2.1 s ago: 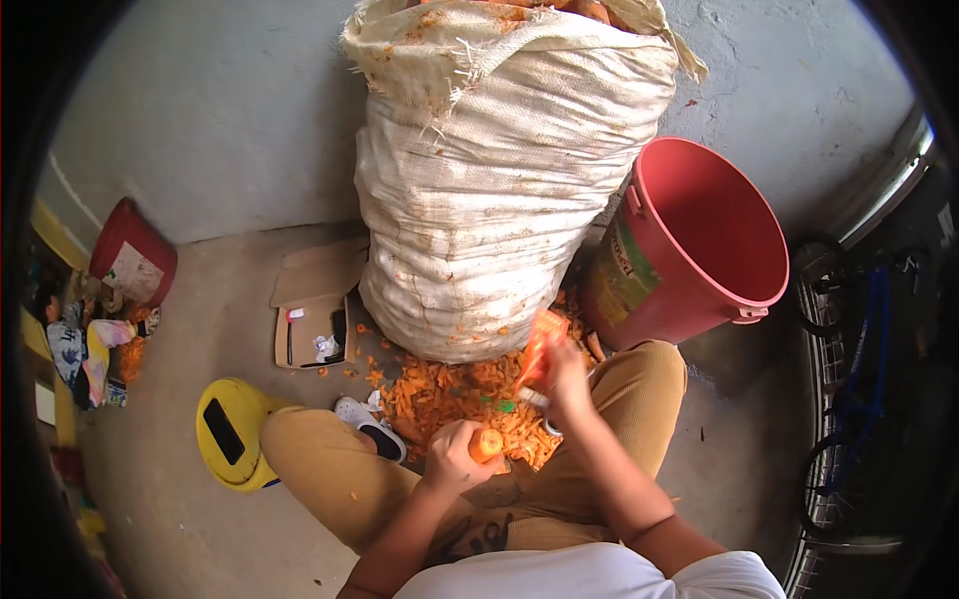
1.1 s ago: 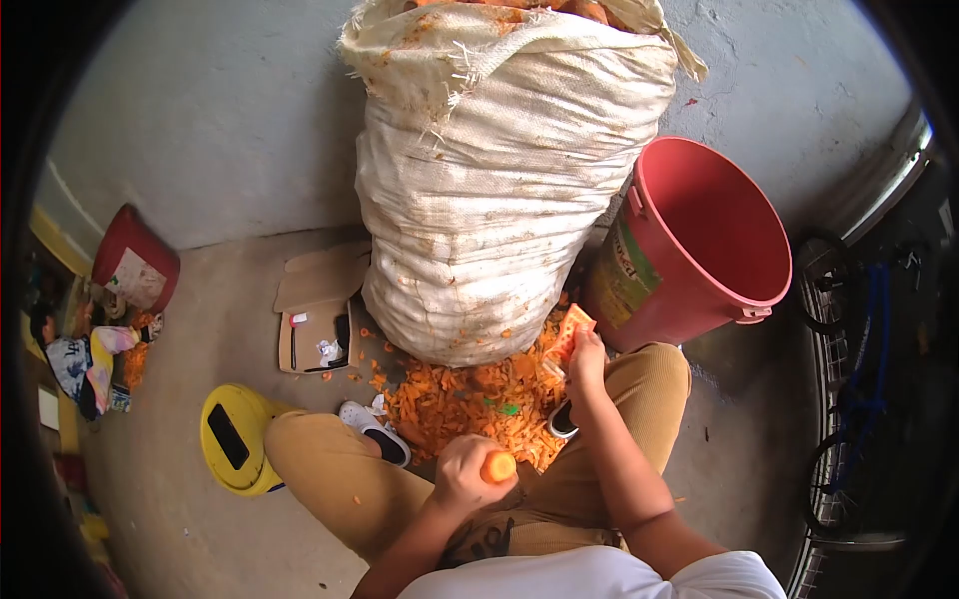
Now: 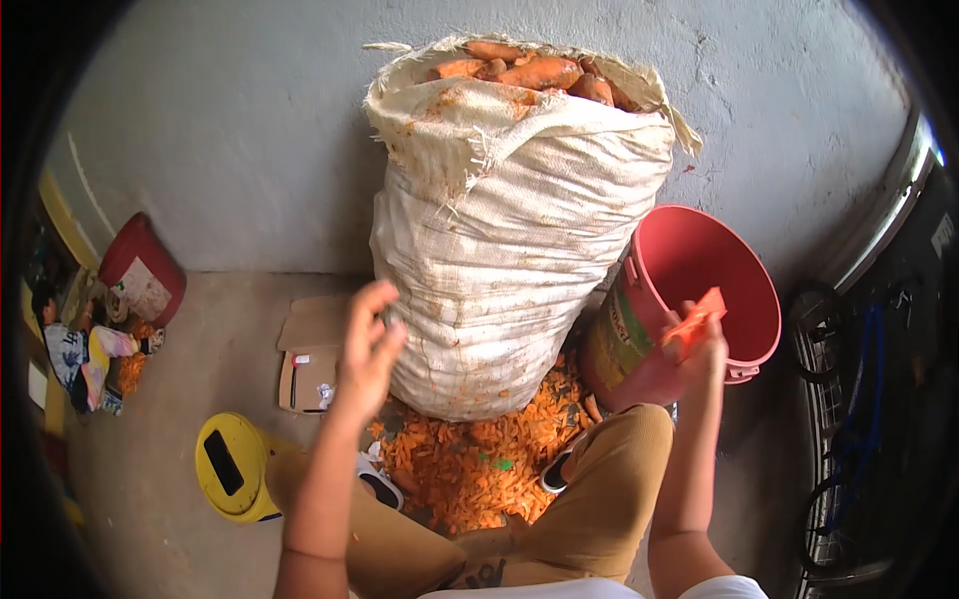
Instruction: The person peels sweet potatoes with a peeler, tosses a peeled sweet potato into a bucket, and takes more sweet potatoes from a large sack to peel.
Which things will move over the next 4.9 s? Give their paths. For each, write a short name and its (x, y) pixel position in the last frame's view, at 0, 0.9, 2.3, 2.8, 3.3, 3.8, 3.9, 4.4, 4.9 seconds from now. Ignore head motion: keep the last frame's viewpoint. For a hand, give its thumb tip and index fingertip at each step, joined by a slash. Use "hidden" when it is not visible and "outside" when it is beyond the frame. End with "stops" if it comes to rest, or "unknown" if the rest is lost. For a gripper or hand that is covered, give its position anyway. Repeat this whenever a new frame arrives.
orange plastic peeler: (698, 317) (521, 375) (518, 364) (519, 362) (525, 367) (527, 380) (525, 384) (555, 385) (501, 426)
small peeled sweet potato: (682, 341) (664, 316) (664, 316) (664, 316) (664, 316) hidden hidden hidden hidden
large tapered sweet potato: hidden hidden hidden hidden (391, 80) (378, 223) (389, 275) (442, 402) (467, 455)
left hand: (399, 324)/(391, 291) (420, 123)/(405, 124) (439, 91)/(428, 83) (434, 69)/(426, 58) (395, 99)/(383, 64) (383, 267)/(334, 225) (407, 318)/(342, 274) (462, 436)/(410, 404) (491, 470)/(446, 446)
right hand: (717, 312)/(695, 302) (519, 356)/(511, 365) (519, 349)/(511, 359) (520, 346)/(512, 356) (526, 351)/(518, 360) (528, 360)/(518, 367) (528, 363)/(518, 368) (562, 376)/(552, 367) (507, 417)/(513, 405)

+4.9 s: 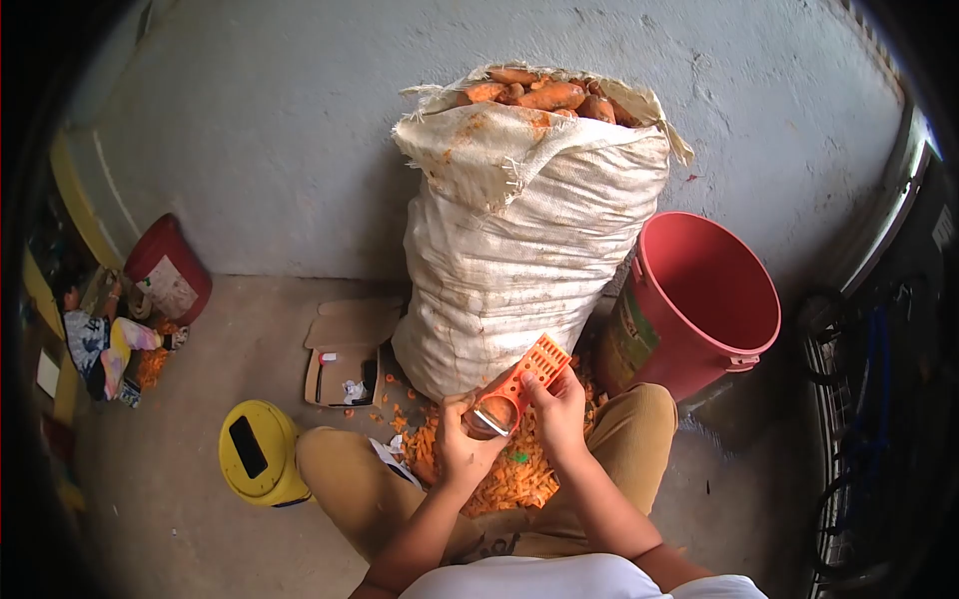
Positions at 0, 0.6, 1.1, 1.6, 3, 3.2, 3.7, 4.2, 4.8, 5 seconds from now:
orange plastic peeler: (523, 382) (533, 387) (542, 381) (573, 355) (571, 390) (572, 389) (574, 381) (584, 387) stops
large tapered sweet potato: (493, 410) (492, 418) (501, 413) (503, 420) (504, 415) (519, 421) (512, 424) (496, 415) (499, 417) (505, 425)
left hand: (513, 426)/(476, 400) (510, 434)/(475, 409) (513, 435)/(483, 414) (509, 446)/(480, 423) (499, 441)/(472, 408) (505, 447)/(497, 414) (488, 431)/(519, 431) (467, 418)/(513, 429) (506, 450)/(487, 410) (515, 457)/(493, 411)
right hand: (528, 373)/(533, 364) (540, 374)/(547, 359) (548, 370)/(550, 360) (572, 350)/(573, 346) (580, 378)/(561, 376) (578, 379)/(568, 377) (584, 371)/(568, 364) (595, 378)/(589, 371) stops

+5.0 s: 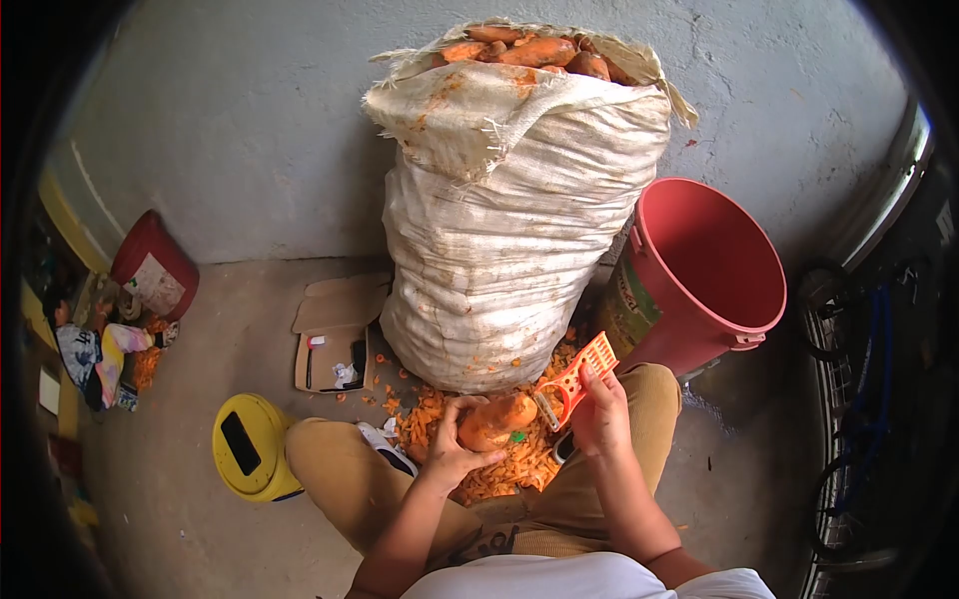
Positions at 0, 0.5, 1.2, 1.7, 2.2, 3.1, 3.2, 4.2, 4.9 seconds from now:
orange plastic peeler: (577, 379) (565, 381) (555, 388) (567, 389) (556, 372) (511, 408) (538, 371) (513, 382) (527, 355)
large tapered sweet potato: (494, 421) (495, 424) (482, 424) (472, 407) (488, 424) (493, 437) (496, 440) (488, 441) (492, 421)
left hand: (507, 456)/(481, 405) (514, 453)/(490, 406) (502, 443)/(478, 402) (455, 425)/(457, 405) (479, 449)/(500, 418) (467, 413)/(503, 420) (471, 418)/(503, 427) (461, 422)/(483, 428) (463, 409)/(493, 416)
right hand: (589, 366)/(583, 354) (578, 369)/(572, 352) (565, 376)/(560, 368) (579, 378)/(575, 371) (568, 364)/(563, 353) (512, 399)/(516, 382) (550, 363)/(554, 352) (515, 374)/(522, 356) (529, 345)/(531, 338)

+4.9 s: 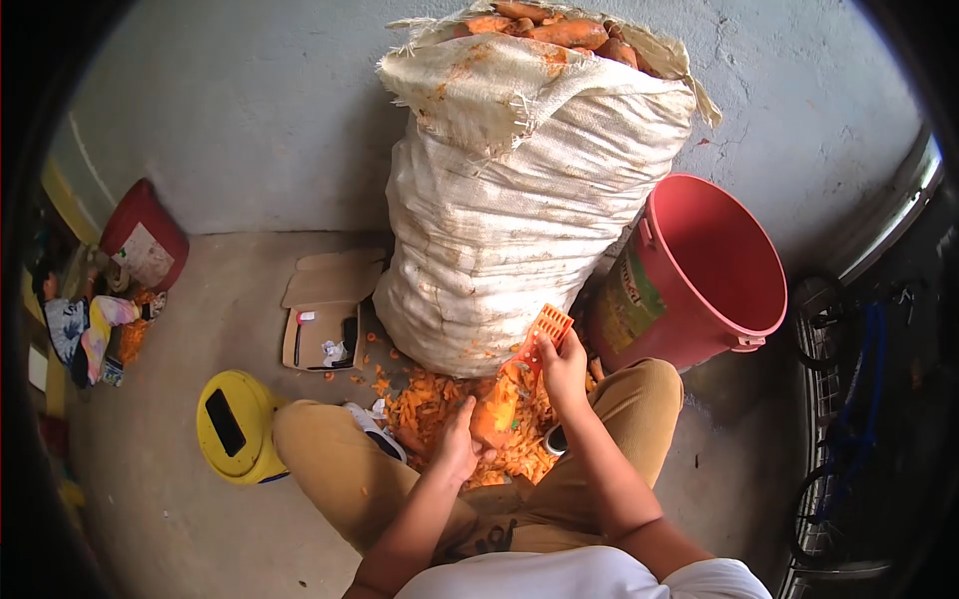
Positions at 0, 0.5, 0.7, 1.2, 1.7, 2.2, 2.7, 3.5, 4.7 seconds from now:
orange plastic peeler: (536, 343) (597, 314) (517, 366) (522, 360) (586, 313) (568, 324) (535, 339) (550, 378) (531, 399)
large tapered sweet potato: (496, 410) (489, 417) (487, 426) (489, 432) (501, 422) (505, 420) (499, 421) (486, 427) (492, 419)
left hand: (466, 397)/(496, 405) (474, 428)/(491, 417) (494, 436)/(499, 417) (497, 448)/(501, 438) (496, 456)/(503, 446) (502, 456)/(508, 446) (502, 452)/(505, 441) (488, 455)/(493, 438) (470, 411)/(500, 406)
right hand: (540, 333)/(541, 326) (602, 306)/(602, 303) (526, 354)/(521, 345) (537, 345)/(530, 342) (595, 305)/(589, 315) (581, 318)/(579, 326) (551, 327)/(552, 336) (559, 350)/(545, 356) (542, 369)/(521, 370)

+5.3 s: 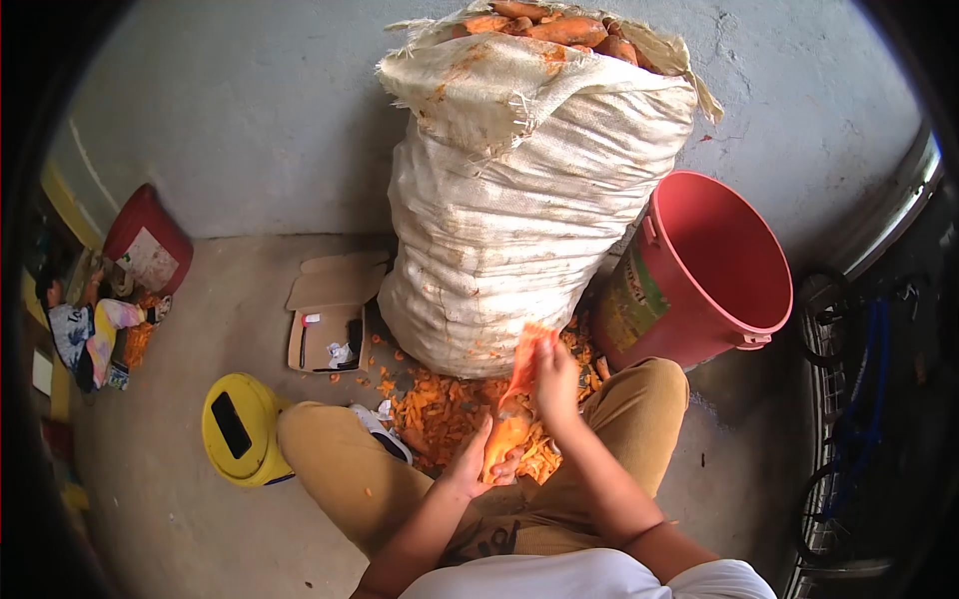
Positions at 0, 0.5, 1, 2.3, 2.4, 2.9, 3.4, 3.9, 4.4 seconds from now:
orange plastic peeler: (524, 367) (557, 335) (528, 383) (532, 366) (513, 381) (523, 371) (548, 332) (512, 372) (505, 381)
left hand: (482, 415)/(517, 436) (493, 426)/(516, 422) (469, 396)/(513, 407) (479, 409)/(502, 418) (488, 398)/(512, 400) (526, 440)/(499, 382) (515, 451)/(495, 403) (517, 447)/(480, 397) (516, 452)/(483, 406)
right hand: (545, 341)/(535, 348) (574, 321)/(565, 330) (546, 355)/(530, 360) (547, 343)/(536, 352) (528, 346)/(517, 353) (537, 343)/(520, 347) (567, 310)/(554, 320) (530, 346)/(527, 353) (521, 353)/(517, 355)

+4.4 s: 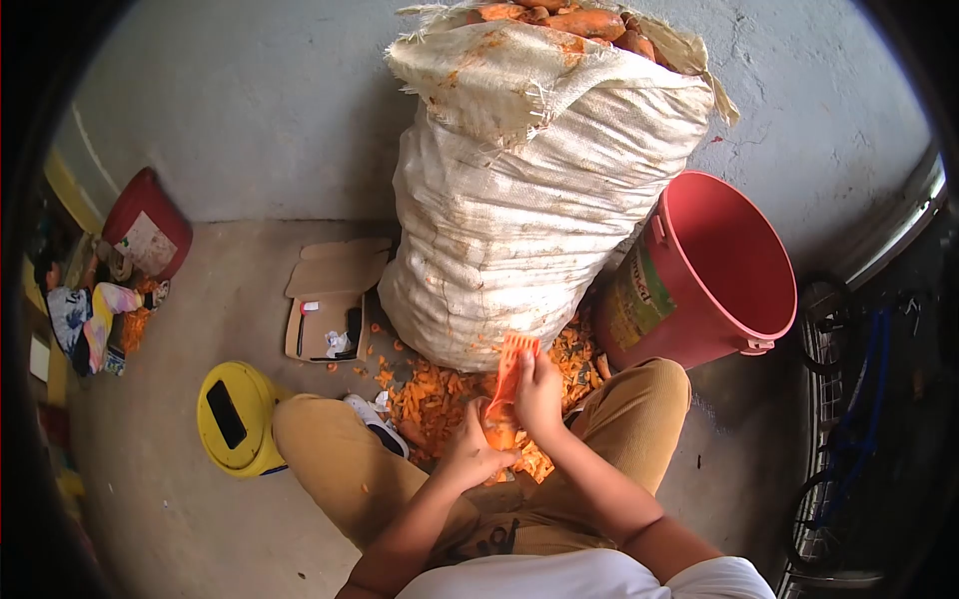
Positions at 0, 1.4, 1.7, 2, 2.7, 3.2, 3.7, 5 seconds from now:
orange plastic peeler: (509, 379) (569, 324) (547, 354) (542, 358) (583, 310) (573, 318) (559, 342) (495, 370)
large tapered sweet potato: (499, 430) (496, 431) (481, 416) (479, 425) (474, 419) (489, 433) (494, 437) (469, 414)
left hand: (518, 452)/(486, 403) (507, 451)/(487, 401) (499, 435)/(479, 396) (493, 433)/(478, 397) (493, 437)/(477, 403) (505, 445)/(490, 412) (504, 448)/(489, 418) (488, 427)/(473, 399)
right hand: (527, 351)/(523, 353) (583, 311)/(569, 321) (563, 331)/(550, 341) (559, 329)/(548, 344) (609, 292)/(587, 295) (596, 295)/(576, 309) (573, 318)/(557, 330) (513, 343)/(499, 354)

